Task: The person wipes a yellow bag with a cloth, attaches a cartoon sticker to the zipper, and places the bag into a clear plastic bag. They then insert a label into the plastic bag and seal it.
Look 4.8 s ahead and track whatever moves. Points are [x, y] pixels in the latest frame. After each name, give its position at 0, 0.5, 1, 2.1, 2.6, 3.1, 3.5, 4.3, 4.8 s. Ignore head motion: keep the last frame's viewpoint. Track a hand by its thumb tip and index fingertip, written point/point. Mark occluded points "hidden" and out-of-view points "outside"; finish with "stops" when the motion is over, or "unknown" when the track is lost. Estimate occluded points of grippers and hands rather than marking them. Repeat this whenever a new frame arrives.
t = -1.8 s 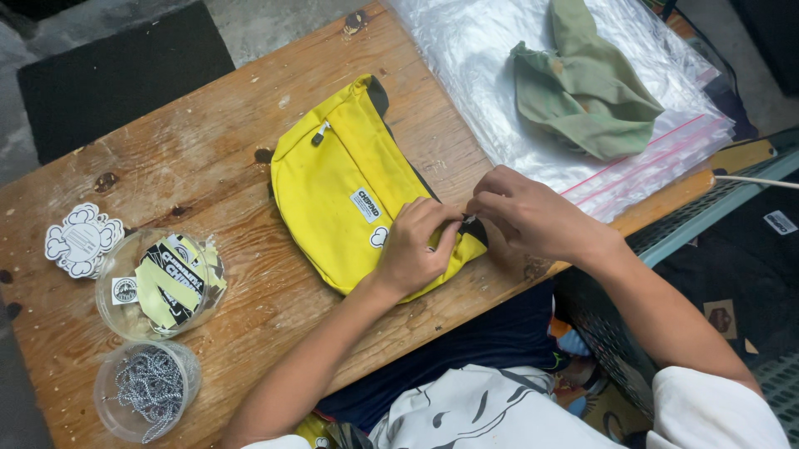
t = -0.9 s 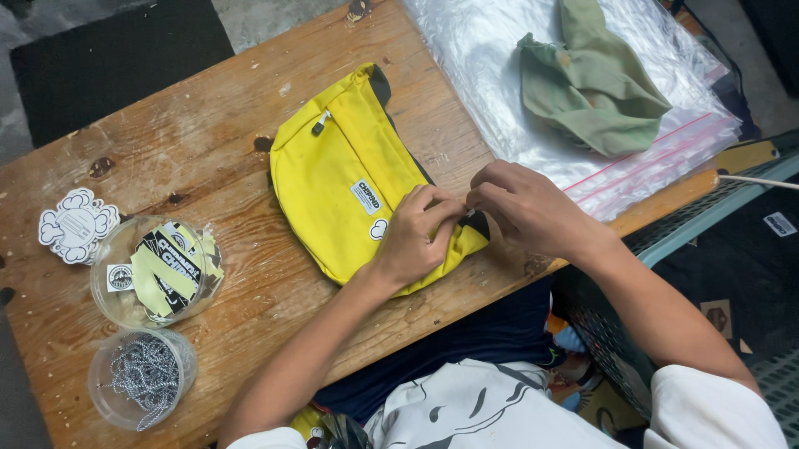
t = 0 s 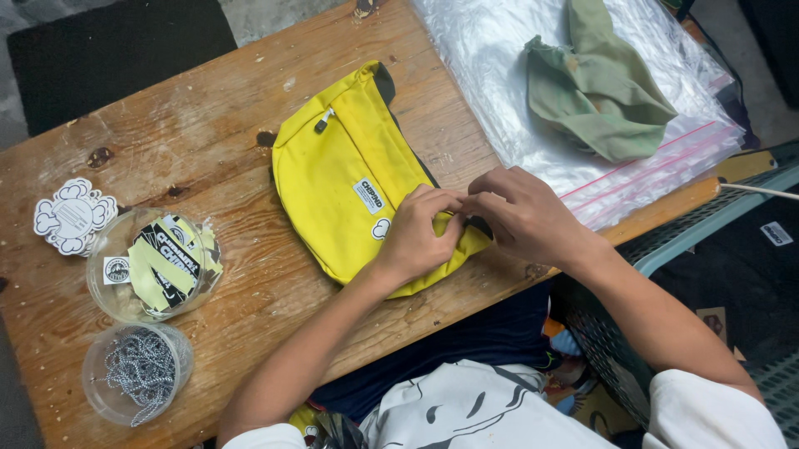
cartoon crossbones tag with chain: [390, 231] [392, 231] [392, 231] [407, 243] [407, 230] [416, 225] stops
left hand: [462, 217]/[467, 218] [468, 221]/[474, 216] [465, 212]/[462, 216] [409, 180]/[444, 176] [439, 223]/[443, 218] [444, 214]/[442, 221] [450, 210]/[451, 218] stops
right hand: [475, 204]/[473, 213] [467, 203]/[458, 202] [471, 222]/[477, 222] [428, 234]/[424, 225] [453, 212]/[451, 209] [461, 215]/[465, 207] [469, 207]/[460, 194] stops

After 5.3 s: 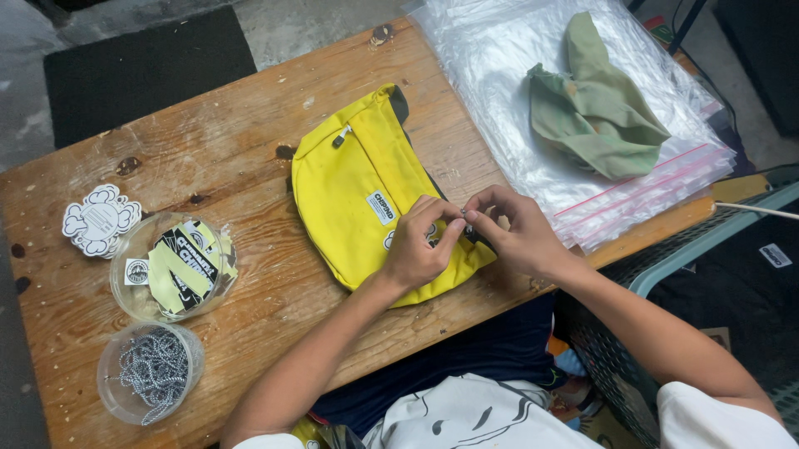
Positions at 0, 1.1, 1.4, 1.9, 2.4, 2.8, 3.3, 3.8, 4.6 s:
right hand: [468, 215]/[468, 209] [465, 223]/[467, 221] [463, 231]/[473, 224] [460, 232]/[470, 223] [470, 222]/[477, 227] [464, 218]/[464, 226] [462, 224]/[466, 225] [465, 230]/[465, 225] [460, 230]/[472, 229]

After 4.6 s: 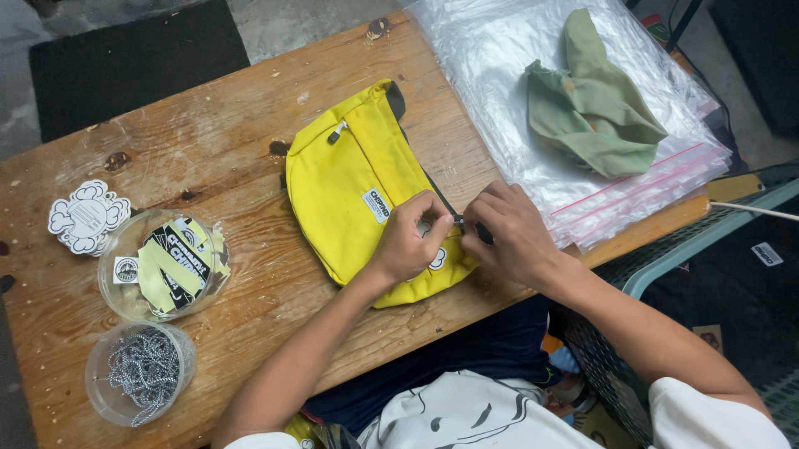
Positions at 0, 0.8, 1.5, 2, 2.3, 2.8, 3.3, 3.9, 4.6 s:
yellow zippered bag: [368, 197] [372, 209] [512, 228] [789, 392] [675, 389] [634, 366] stops
cartoon crossbones tag with chain: [423, 236] [408, 248] [427, 229] [728, 331] [625, 347] [628, 346] [628, 346] hidden hidden
green cloth: [593, 105] [593, 105] [593, 105] [593, 105] [593, 105] [571, 106] [612, 85] [416, 198] [388, 339]
clear plastic zip bag: hidden hidden hidden hidden hidden [586, 98] [569, 97] [400, 199] [370, 211]
left hand: [447, 217]/[448, 225] [462, 315]/[469, 312] [387, 253]/[378, 250] [736, 330]/[713, 306] [643, 337]/[641, 327] [573, 188]/[572, 188] [546, 151]/[548, 148] [363, 276]/[359, 268] [314, 253]/[302, 205]
right hand: [458, 228]/[470, 226] [361, 149]/[337, 101] [628, 225]/[613, 224] outside [717, 441]/[721, 448] [603, 145]/[618, 84] [646, 69]/[644, 69] [400, 198]/[408, 168] [384, 362]/[354, 367]

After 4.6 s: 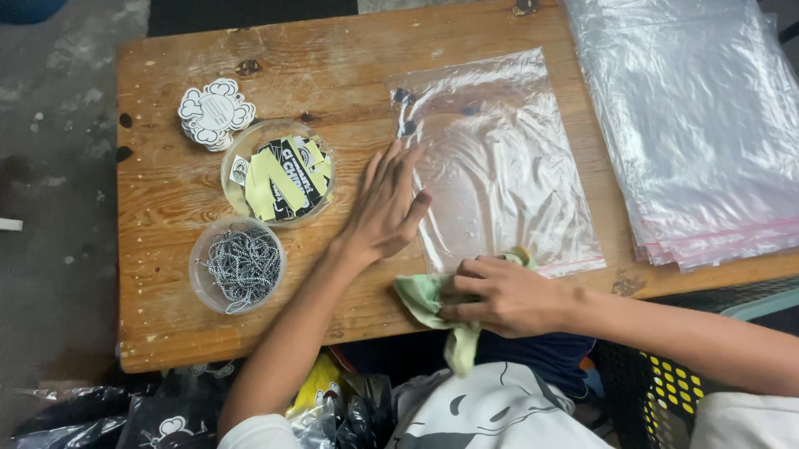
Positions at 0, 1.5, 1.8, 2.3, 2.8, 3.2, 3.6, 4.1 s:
green cloth: [452, 303] [425, 135] [471, 114] [485, 136] [553, 128] [505, 249] [487, 182] [428, 249]
left hand: [433, 193]/[422, 149] [448, 254]/[423, 161] [449, 257]/[428, 163] [449, 260]/[423, 160] [447, 269]/[433, 181] [448, 270]/[435, 182] [433, 212]/[430, 166] [449, 248]/[423, 159]
right hand: [463, 317]/[436, 313] [424, 167]/[408, 138] [476, 128]/[464, 100] [479, 171]/[475, 127] [545, 149]/[546, 108] [515, 270]/[500, 230] [489, 217]/[480, 171] [425, 257]/[410, 241]

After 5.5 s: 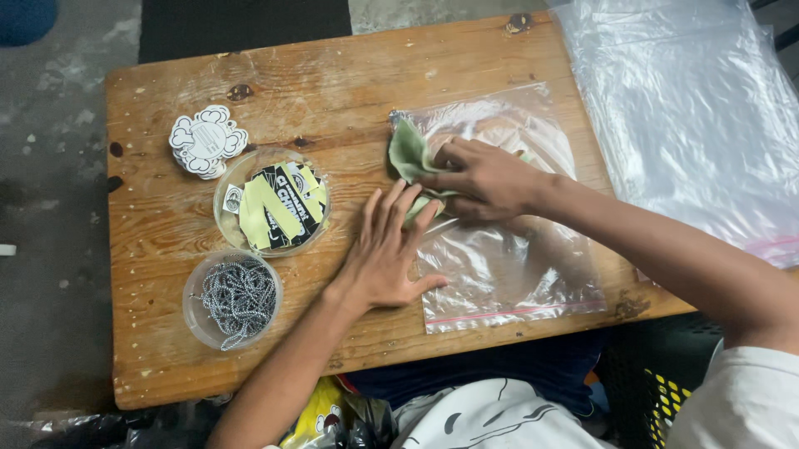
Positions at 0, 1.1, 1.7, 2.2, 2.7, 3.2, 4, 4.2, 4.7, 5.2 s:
green cloth: [424, 168] [414, 62] [518, 80] [469, 273] [423, 261] [566, 226] [421, 94] [508, 155] [588, 240] [751, 113]
clear plastic zip bag: [502, 212] [487, 204] [487, 209] [491, 202] [492, 205] [488, 202] [492, 206] [484, 200] [496, 201] [499, 152]
left hand: [450, 285]/[437, 202] [444, 288]/[422, 207] [444, 285]/[419, 202] [446, 278]/[422, 207] [416, 256]/[410, 179] [435, 255]/[427, 188] [430, 264]/[434, 213] [421, 262]/[436, 231] [446, 241]/[438, 240] [391, 136]/[411, 130]
right hand: [446, 204]/[420, 186] [427, 78]/[411, 58] [510, 100]/[513, 75] [478, 306]/[460, 295] [428, 302]/[418, 286] [565, 252]/[558, 211] [424, 130]/[420, 92] [518, 189]/[503, 154] [604, 260]/[574, 225] [783, 99]/[763, 111]

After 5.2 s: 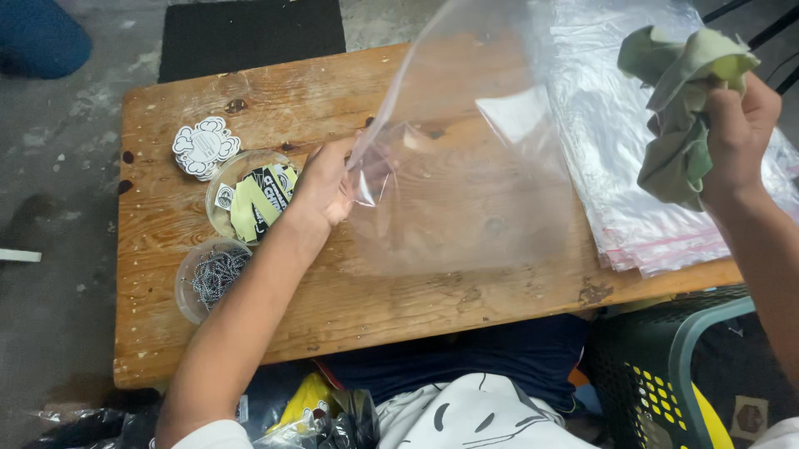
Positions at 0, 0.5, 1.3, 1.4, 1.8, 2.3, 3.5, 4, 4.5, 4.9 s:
green cloth: [684, 106] [598, 154] [400, 251] [402, 295] [390, 211] [373, 152] [514, 150] [453, 204] [385, 299] [363, 123]
clear plastic zip bag: [462, 150] [455, 188] [451, 184] [448, 180] [441, 186] [444, 181] [449, 189] [439, 191] [436, 182] [443, 186]
left hand: [364, 138]/[383, 133] [379, 142]/[380, 156] [365, 195]/[381, 173] [370, 196]/[379, 164] [402, 241]/[374, 174] [409, 250]/[378, 177] [411, 259]/[398, 196] [383, 223]/[392, 177] [376, 228]/[385, 168] [400, 232]/[378, 175]
right hand: [709, 92]/[694, 104] [603, 140]/[588, 127] [396, 256]/[380, 239] [396, 297]/[384, 289] [374, 214]/[366, 201] [374, 196]/[360, 171] [516, 177]/[511, 144] [456, 232]/[437, 200] [386, 304]/[364, 288] [377, 139]/[357, 112]

